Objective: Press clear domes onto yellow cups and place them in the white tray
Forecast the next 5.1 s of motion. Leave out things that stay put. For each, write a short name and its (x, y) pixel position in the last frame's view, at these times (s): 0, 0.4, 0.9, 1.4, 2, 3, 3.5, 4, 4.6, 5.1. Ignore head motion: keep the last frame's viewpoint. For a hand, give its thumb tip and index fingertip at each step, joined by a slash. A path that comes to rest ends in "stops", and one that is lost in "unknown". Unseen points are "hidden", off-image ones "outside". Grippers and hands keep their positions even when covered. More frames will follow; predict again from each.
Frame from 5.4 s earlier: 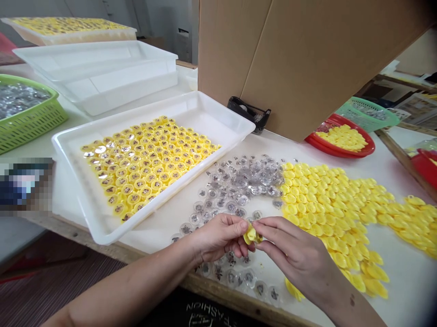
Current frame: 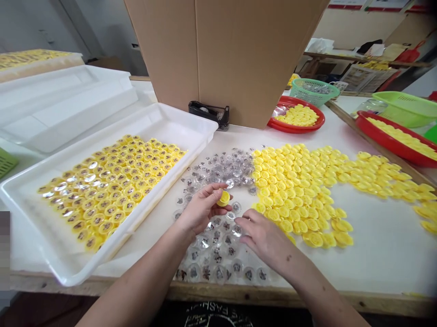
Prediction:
yellow cup: (223, 198) (232, 203) (242, 214) (244, 215) (243, 213) (212, 180) (148, 137) hidden hidden hidden
clear printed dome: hidden hidden (255, 214) (250, 216) (247, 217) (213, 178) hidden hidden hidden hidden
left hand: (225, 191)/(228, 189) (229, 196)/(233, 196) (242, 210)/(244, 205) (248, 216)/(248, 205) (250, 219)/(244, 207) (209, 181)/(216, 174) (151, 134)/(149, 133) (145, 134)/(148, 128) (240, 196)/(247, 192) (284, 278)/(289, 259)
right hand: (245, 234)/(239, 228) (249, 230)/(244, 223) (250, 221)/(251, 212) (251, 221)/(248, 212) (250, 222)/(248, 208) unknown

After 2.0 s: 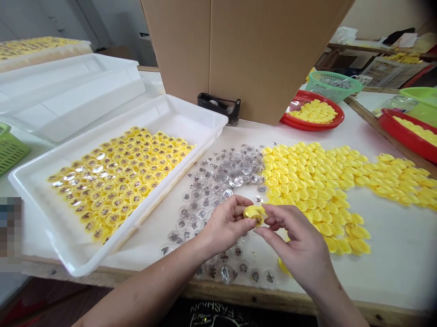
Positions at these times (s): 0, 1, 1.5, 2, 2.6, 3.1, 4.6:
yellow cup: (254, 214) (222, 177) (155, 130) hidden hidden hidden hidden
clear printed dome: (258, 219) (223, 175) hidden hidden hidden hidden hidden
yellow cup: (283, 265) (283, 265) (283, 265) (283, 265) (283, 265) (291, 268) (269, 243)
clear printed dome: (270, 276) (270, 276) (270, 276) (270, 276) hidden hidden (281, 249)
left hand: (263, 222)/(255, 208) (218, 178)/(226, 171) (158, 126)/(156, 125) (152, 126)/(155, 120) (252, 196)/(259, 192) (294, 284)/(299, 264) (269, 235)/(273, 233)

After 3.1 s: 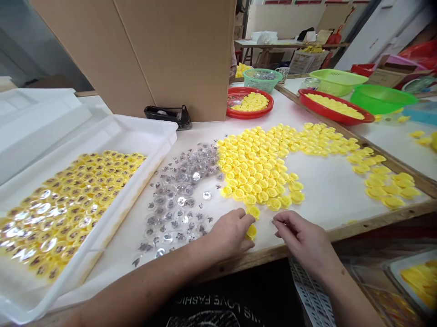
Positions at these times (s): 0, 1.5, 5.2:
yellow cup: (251, 232) (221, 215) hidden
left hand: (251, 243)/(255, 226) (210, 208)/(219, 206) (107, 140)/(104, 141)
right hand: (277, 222)/(275, 223) (225, 218)/(218, 210) (258, 239)/(256, 245)

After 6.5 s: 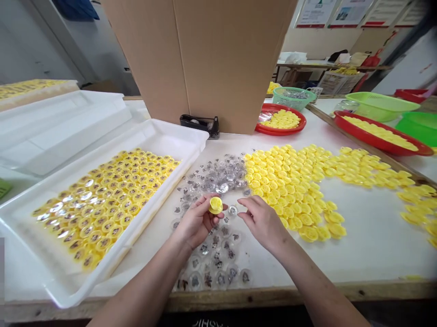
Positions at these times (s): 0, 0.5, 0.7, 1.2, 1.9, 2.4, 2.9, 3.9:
yellow cup: (216, 205) (209, 200) (213, 202) (223, 214) (212, 199) (216, 201) (232, 217) (233, 225)
clear printed dome: (232, 212) (232, 212) (232, 212) (232, 212) (236, 213) (240, 214) (243, 211) (242, 225)
left hand: (215, 200)/(219, 198) (205, 193)/(210, 192) (209, 196)/(213, 195) (221, 206)/(225, 206) (208, 194)/(211, 190) (212, 197)/(216, 193) (228, 210)/(234, 210) (229, 216)/(238, 220)
right hand: (241, 213)/(236, 207) (240, 198)/(239, 204) (275, 195)/(273, 198) (299, 209)/(295, 213) (232, 217)/(225, 211) (235, 217)/(235, 209) (242, 210)/(239, 205) (242, 228)/(231, 219)

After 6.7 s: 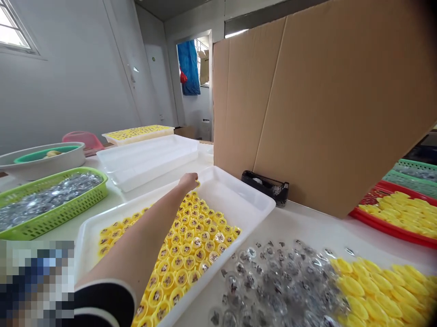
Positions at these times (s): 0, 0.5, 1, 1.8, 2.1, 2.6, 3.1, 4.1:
left hand: (199, 183)/(196, 180) (198, 187)/(197, 184) (194, 188)/(198, 181) outside outside outside outside outside

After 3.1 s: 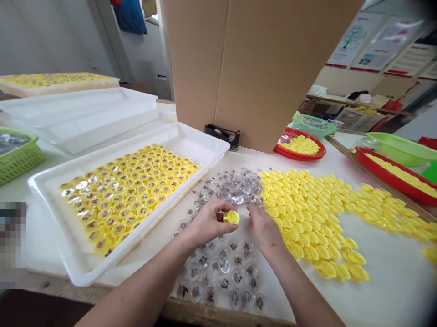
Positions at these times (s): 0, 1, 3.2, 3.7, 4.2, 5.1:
yellow cup: (232, 218) (239, 229) (179, 135) (202, 158) hidden hidden
clear printed dome: hidden (246, 230) (180, 135) (202, 158) hidden hidden
left hand: (239, 229)/(235, 216) (244, 241)/(246, 224) (183, 135)/(180, 132) (206, 156)/(204, 155) (211, 163)/(208, 164) (274, 234)/(284, 230)
right hand: (252, 217)/(246, 213) (246, 236)/(244, 226) unknown

